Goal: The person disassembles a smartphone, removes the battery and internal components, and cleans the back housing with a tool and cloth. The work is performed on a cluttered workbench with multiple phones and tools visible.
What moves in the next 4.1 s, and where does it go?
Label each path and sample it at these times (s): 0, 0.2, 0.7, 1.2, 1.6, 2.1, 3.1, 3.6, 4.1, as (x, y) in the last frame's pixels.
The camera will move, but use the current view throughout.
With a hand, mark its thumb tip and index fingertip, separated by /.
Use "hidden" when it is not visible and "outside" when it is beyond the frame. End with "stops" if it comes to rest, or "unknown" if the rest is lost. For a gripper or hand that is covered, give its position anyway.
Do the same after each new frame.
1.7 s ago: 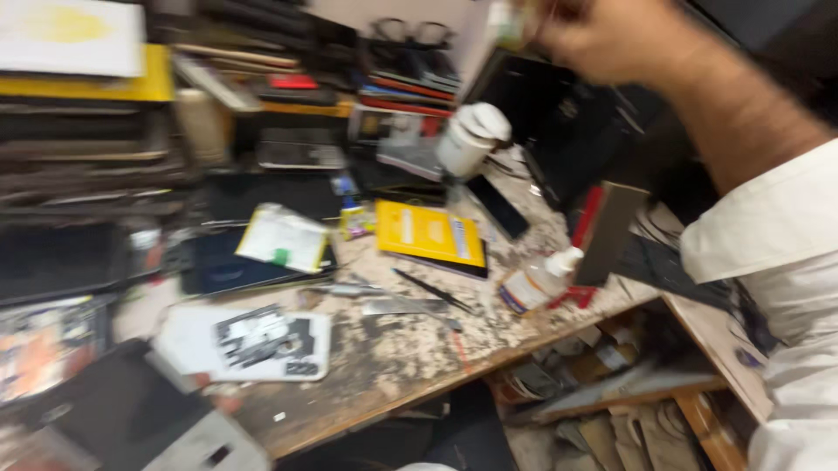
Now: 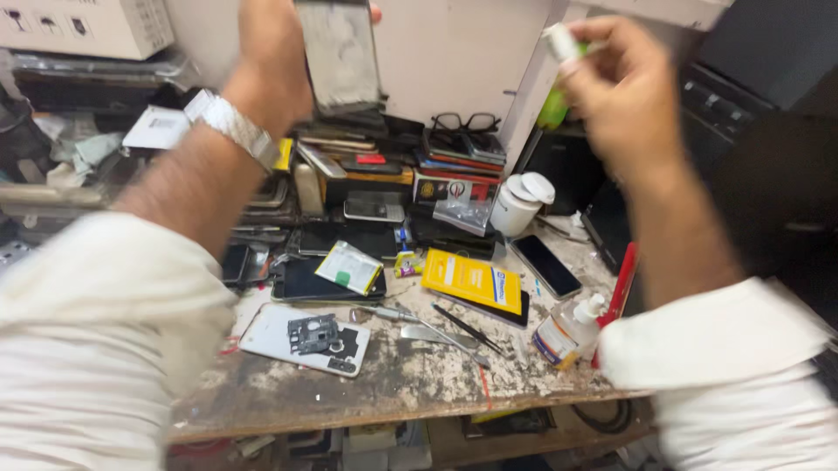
black and silver phone frame: (337, 33) (330, 128) (358, 231) (338, 236) (333, 251) (359, 300) (373, 335) (372, 345) (385, 350)
white and green cleaning brush: (571, 55) (487, 188) (405, 306) (424, 279) (426, 306) (399, 325) (433, 271) (420, 290) (417, 298)
left hand: outside (252, 78)/(349, 76) (292, 208)/(365, 181) (273, 221)/(351, 193) (272, 226)/(344, 205) (320, 250)/(383, 254) (338, 286)/(392, 288) (340, 298)/(394, 307) (353, 299)/(402, 308)
right hand: (564, 77)/(565, 51) (490, 203)/(498, 179) (412, 311)/(406, 298) (412, 307)/(411, 305) (421, 311)/(417, 298) (413, 338)/(393, 325) (429, 285)/(429, 274) (412, 298)/(407, 284) (417, 308)/(409, 292)

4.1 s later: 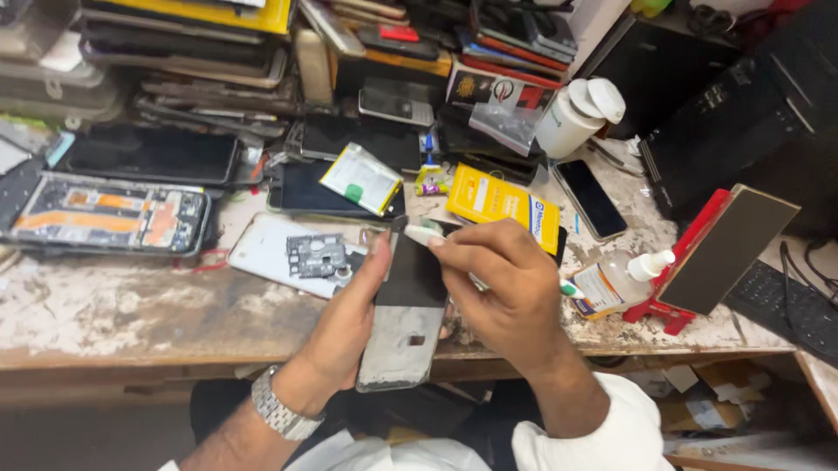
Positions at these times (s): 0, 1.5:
left hand: (371, 242)/(430, 255) (391, 249)/(436, 243)

